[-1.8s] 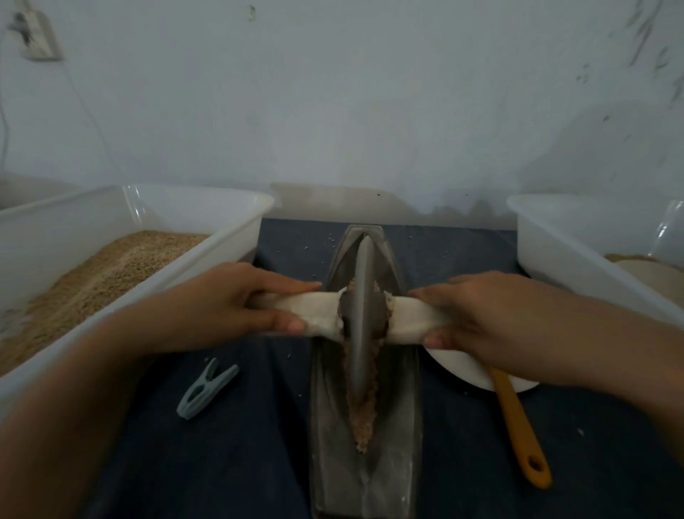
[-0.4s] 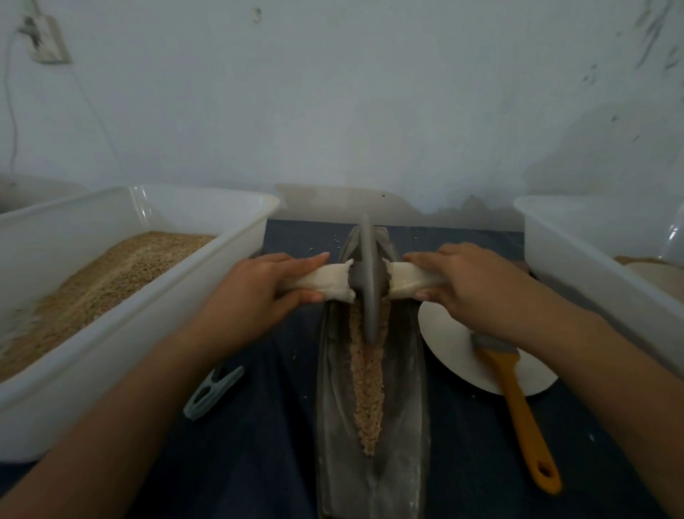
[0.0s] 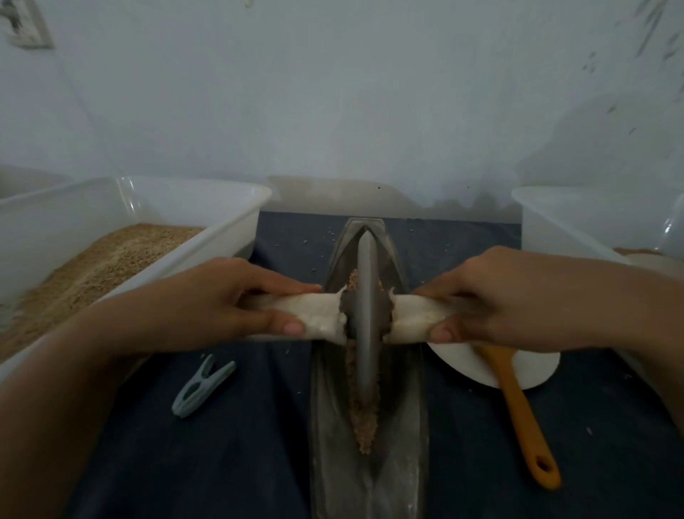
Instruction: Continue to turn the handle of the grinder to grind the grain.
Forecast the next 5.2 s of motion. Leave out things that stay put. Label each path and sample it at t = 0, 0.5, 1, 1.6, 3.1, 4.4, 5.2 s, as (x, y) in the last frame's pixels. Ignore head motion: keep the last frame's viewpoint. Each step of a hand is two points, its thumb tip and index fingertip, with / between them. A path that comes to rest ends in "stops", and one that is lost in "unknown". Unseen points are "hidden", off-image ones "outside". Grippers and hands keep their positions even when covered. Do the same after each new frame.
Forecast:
metal grinding wheel with white-wrapped handles: (367, 316) (370, 307) (364, 272) (370, 298) (365, 299) (362, 328) (365, 333)
left hand: (307, 328)/(341, 287) (310, 321)/(340, 272) (316, 288)/(323, 235) (319, 311)/(341, 257) (316, 310)/(335, 263) (300, 340)/(339, 296) (291, 347)/(341, 302)
right hand: (414, 331)/(391, 307) (414, 327)/(401, 306) (405, 276)/(389, 242) (414, 304)/(402, 282) (407, 303)/(378, 261) (412, 347)/(375, 296) (419, 349)/(385, 315)

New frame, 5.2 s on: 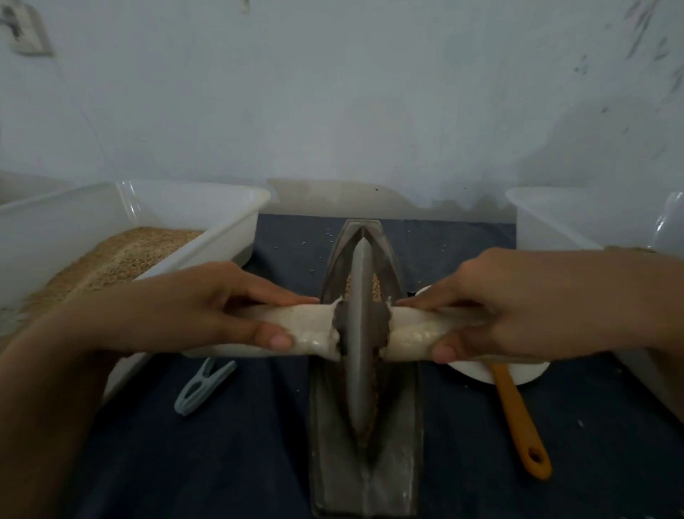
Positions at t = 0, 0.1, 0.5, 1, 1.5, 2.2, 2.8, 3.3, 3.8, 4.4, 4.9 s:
metal grinding wheel with white-wrapped handles: (361, 331) (360, 329) (362, 274) (361, 303) (360, 318) (362, 296) (364, 271) (360, 307) (361, 310) (362, 273) (358, 299)
left hand: (289, 344)/(337, 300) (292, 345)/(338, 301) (314, 287)/(323, 236) (309, 320)/(335, 276) (311, 333)/(339, 288) (313, 313)/(335, 263) (315, 285)/(322, 236) (315, 322)/(338, 270) (311, 327)/(338, 279) (314, 287)/(322, 237) (310, 316)/(333, 268)
right hand: (414, 345)/(381, 313) (411, 340)/(380, 308) (397, 281)/(377, 231) (401, 308)/(371, 268) (404, 334)/(376, 300) (399, 307)/(372, 257) (400, 281)/(380, 230) (402, 321)/(373, 280) (402, 327)/(372, 284) (399, 283)/(380, 232) (400, 307)/(373, 263)

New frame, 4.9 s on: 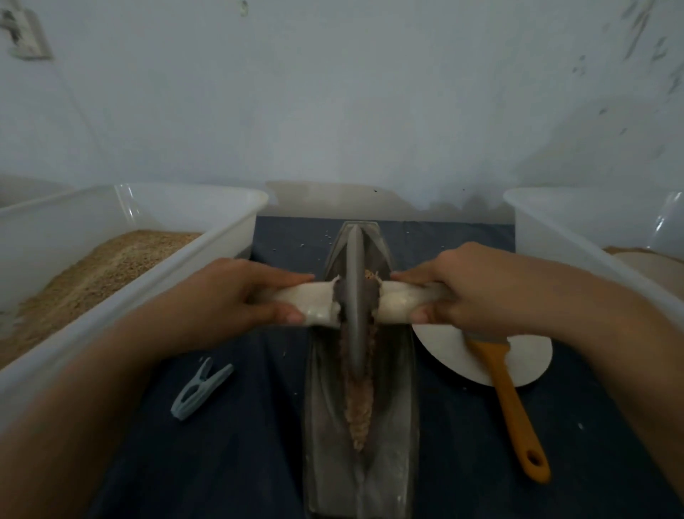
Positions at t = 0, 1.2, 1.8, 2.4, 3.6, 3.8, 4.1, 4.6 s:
metal grinding wheel with white-wrapped handles: (356, 301) (361, 312) (363, 278) (361, 278) (361, 330) (358, 310) (363, 274) (365, 313)
left hand: (308, 319)/(330, 270) (305, 327)/(336, 277) (312, 289)/(323, 238) (312, 291)/(322, 240) (295, 347)/(337, 295) (307, 326)/(338, 281) (313, 288)/(322, 236) (312, 330)/(342, 278)
right hand: (398, 309)/(372, 265) (401, 327)/(373, 284) (398, 290)/(377, 240) (398, 286)/(375, 237) (413, 355)/(384, 316) (401, 324)/(371, 283) (397, 287)/(379, 234) (405, 330)/(380, 295)

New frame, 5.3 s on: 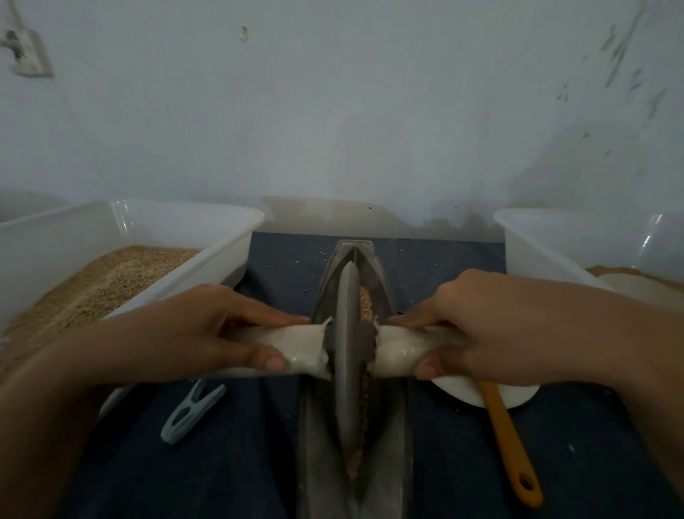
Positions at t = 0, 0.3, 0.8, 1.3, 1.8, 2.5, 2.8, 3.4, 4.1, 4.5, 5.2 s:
metal grinding wheel with white-wrapped handles: (348, 350) (356, 292) (354, 337) (352, 340) (355, 291) (355, 299) (352, 320) (355, 296) (354, 294) (349, 354) (352, 327)
left hand: (297, 363)/(331, 321) (307, 303)/(317, 252) (296, 357)/(331, 307) (293, 358)/(329, 311) (307, 302)/(315, 253) (304, 310)/(315, 261) (303, 336)/(324, 283) (304, 307)/(313, 259) (305, 304)/(314, 256) (286, 375)/(330, 317) (301, 345)/(327, 294)
right hand: (396, 364)/(367, 322) (391, 300)/(372, 249) (393, 349)/(364, 307) (395, 359)/(366, 317) (391, 301)/(373, 251) (390, 308)/(367, 262) (390, 335)/(364, 288) (390, 305)/(369, 255) (390, 302)/(369, 254) (397, 372)/(372, 332) (392, 342)/(364, 301)

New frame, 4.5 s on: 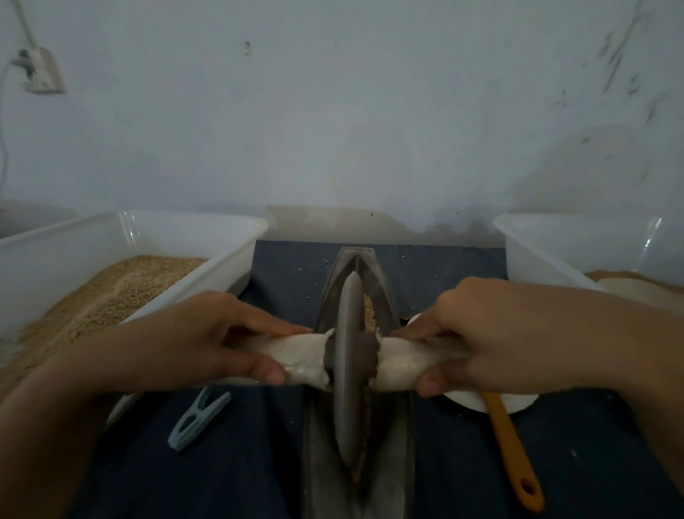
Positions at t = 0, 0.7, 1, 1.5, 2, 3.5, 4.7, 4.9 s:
metal grinding wheel with white-wrapped handles: (351, 361) (354, 334) (358, 342) (351, 335) (358, 305) (357, 315) (355, 344) (345, 360)
left hand: (289, 382)/(332, 325) (304, 353)/(329, 302) (304, 361)/(334, 314) (302, 347)/(328, 296) (307, 311)/(317, 263) (307, 323)/(321, 288) (299, 359)/(332, 320) (284, 380)/(324, 347)
right hand: (398, 378)/(373, 339) (394, 348)/(366, 308) (398, 355)/(372, 325) (393, 353)/(368, 313) (394, 315)/(371, 270) (394, 325)/(368, 284) (395, 359)/(365, 322) (394, 370)/(364, 340)

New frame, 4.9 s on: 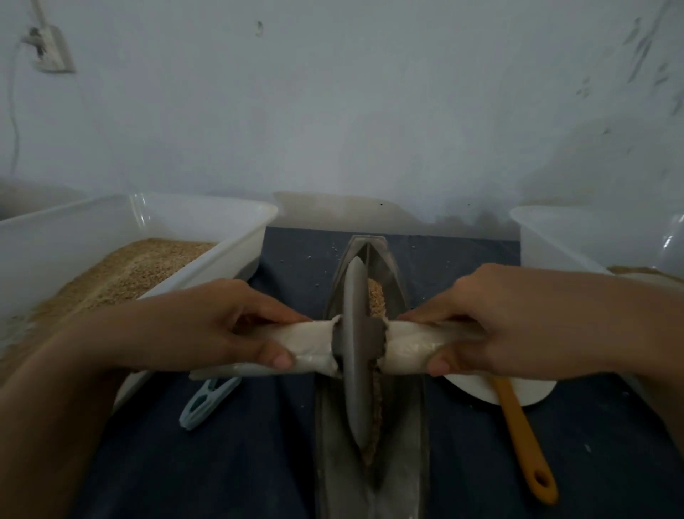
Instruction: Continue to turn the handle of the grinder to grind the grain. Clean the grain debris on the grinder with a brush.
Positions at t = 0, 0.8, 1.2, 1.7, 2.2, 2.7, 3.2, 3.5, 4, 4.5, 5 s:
metal grinding wheel with white-wrapped handles: (358, 346) (355, 347) (369, 286) (367, 287) (367, 288) (363, 288) (363, 287) (363, 287) (362, 323) (353, 341) (353, 345)
orange-handled brush: (512, 410) (512, 410) (512, 410) (510, 406) (511, 175) (374, 336) (382, 298) (385, 277) (468, 192) (438, 212) (412, 267)
left hand: (297, 363)/(338, 332) (299, 363)/(333, 338) (321, 294)/(322, 248) (325, 294)/(327, 267) (323, 295)/(325, 268) (324, 297)/(326, 268) (324, 297)/(325, 269) (319, 300)/(321, 261) (290, 339)/(321, 314) (278, 368)/(302, 333) (274, 370)/(298, 332)
right hand: (408, 357)/(377, 327) (404, 355)/(381, 327) (403, 294)/(385, 243) (508, 438)/(441, 398) (518, 87)/(477, 133) (355, 287)/(357, 298) (369, 278)/(363, 271) (371, 262)/(371, 252) (480, 170)/(460, 176) (461, 189)/(439, 194) (424, 249)/(403, 255)

